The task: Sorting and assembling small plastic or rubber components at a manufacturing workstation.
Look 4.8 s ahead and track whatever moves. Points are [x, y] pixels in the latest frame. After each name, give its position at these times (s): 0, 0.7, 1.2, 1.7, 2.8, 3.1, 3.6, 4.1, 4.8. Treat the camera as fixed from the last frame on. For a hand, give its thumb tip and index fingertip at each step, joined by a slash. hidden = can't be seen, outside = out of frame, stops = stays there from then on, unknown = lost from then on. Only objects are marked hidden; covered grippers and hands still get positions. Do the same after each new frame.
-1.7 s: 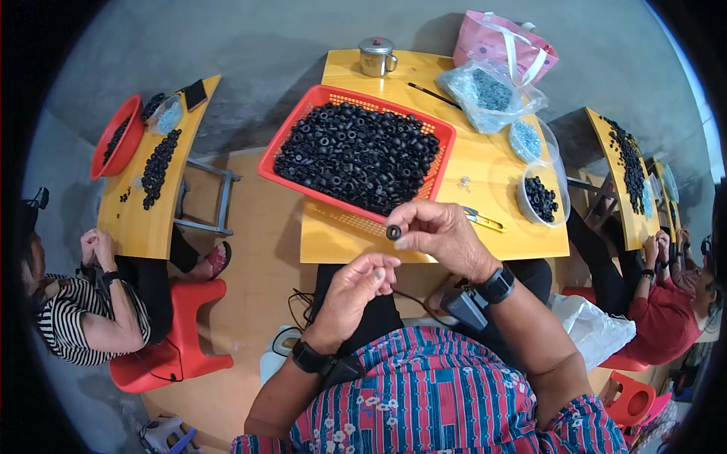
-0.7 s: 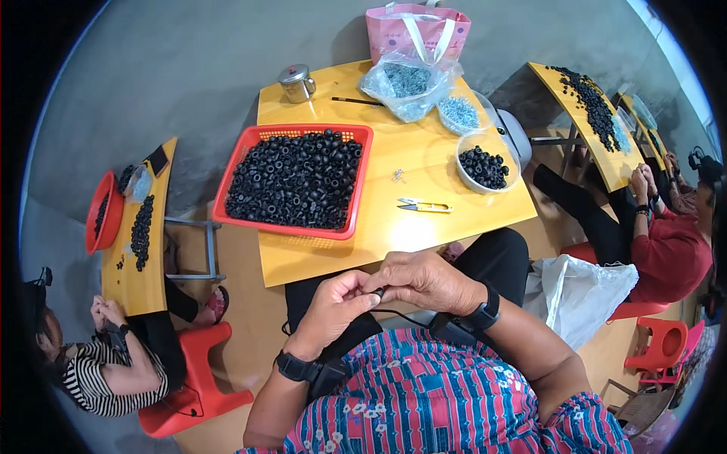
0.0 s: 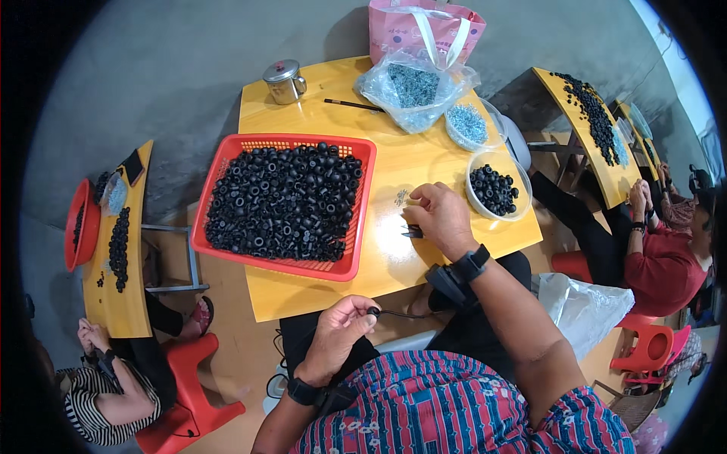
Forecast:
black ring-shaped cap: [374, 312] [377, 300] [377, 322] [371, 328] [361, 315] [360, 317] [344, 313] [350, 316] [348, 320]
left hand: [373, 317]/[376, 308] [376, 308]/[378, 297] [379, 328]/[374, 316] [372, 332]/[367, 322] [365, 324]/[367, 309] [362, 322]/[361, 305] [348, 321]/[343, 310] [351, 324]/[349, 312] [350, 329]/[348, 315]
right hand: [411, 209]/[417, 202] [418, 236]/[421, 234] [393, 327]/[397, 320] [380, 329]/[386, 337] [375, 307]/[370, 316] [368, 315]/[368, 330] [353, 244]/[350, 244] [343, 232]/[346, 232] [347, 264]/[339, 257]

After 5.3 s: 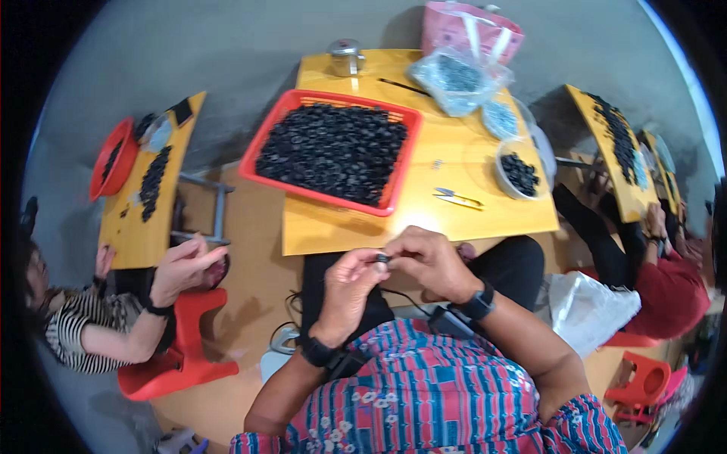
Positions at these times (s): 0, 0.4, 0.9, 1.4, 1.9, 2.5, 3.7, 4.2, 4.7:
black ring-shaped cap: [382, 259] [393, 263] [379, 257] [376, 265] [375, 261] hidden [405, 256] [405, 269] [398, 261]
small black plug insert: hidden hidden hidden hidden hidden hidden [413, 241] [416, 257] [413, 255]
yellow thread snips: [458, 199] [458, 199] [458, 199] [458, 204] [322, 246] [155, 271] hidden hidden hidden
left hand: [378, 265]/[381, 253] [389, 271]/[393, 259] [377, 267]/[381, 255] [375, 272]/[378, 262] [372, 271]/[376, 262] [344, 272]/[349, 261] [407, 263]/[409, 248] [403, 278]/[407, 264] [396, 269]/[398, 255]
right hand: [395, 265]/[392, 255] [398, 263]/[393, 256] [391, 255]/[385, 245] [476, 214]/[475, 203] [364, 252]/[359, 241] [223, 271]/[197, 258] [419, 257]/[415, 236] [421, 266]/[412, 249] [417, 262]/[408, 246]

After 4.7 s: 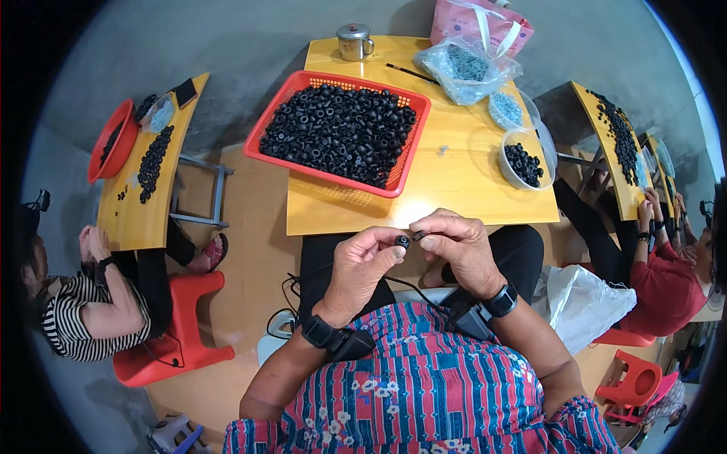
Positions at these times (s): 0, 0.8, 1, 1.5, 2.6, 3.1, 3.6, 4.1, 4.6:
right hand: [422, 243]/[413, 227] [421, 243]/[409, 232] [420, 245]/[408, 232] [419, 247]/[409, 234] [416, 250]/[407, 237] [418, 247]/[407, 234] [411, 249]/[402, 242] [410, 247]/[401, 244] [407, 246]/[399, 235]

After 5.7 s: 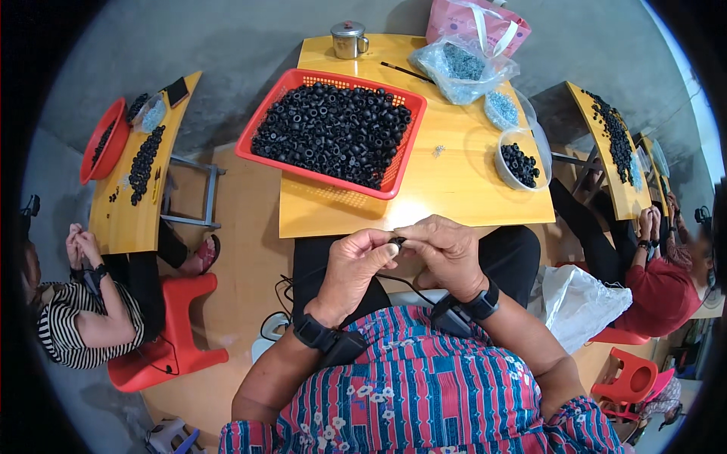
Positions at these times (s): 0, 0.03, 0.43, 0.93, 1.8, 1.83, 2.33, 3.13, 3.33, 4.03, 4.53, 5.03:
left hand: [390, 247]/[395, 242] [391, 247]/[394, 242] [391, 251]/[396, 244] [393, 252]/[399, 244] [393, 251]/[393, 237] [392, 250]/[392, 236] [386, 245]/[386, 232] [385, 251]/[382, 237] stops
right hand: [409, 242]/[400, 231] [409, 241]/[401, 231] [406, 248]/[397, 235] [408, 244]/[397, 236] [402, 235]/[391, 248] [402, 234]/[392, 248] [400, 233]/[390, 248] [400, 234]/[386, 240] [396, 238]/[385, 232] [393, 241]/[386, 237] [394, 237]/[385, 231] [396, 233]/[386, 243]

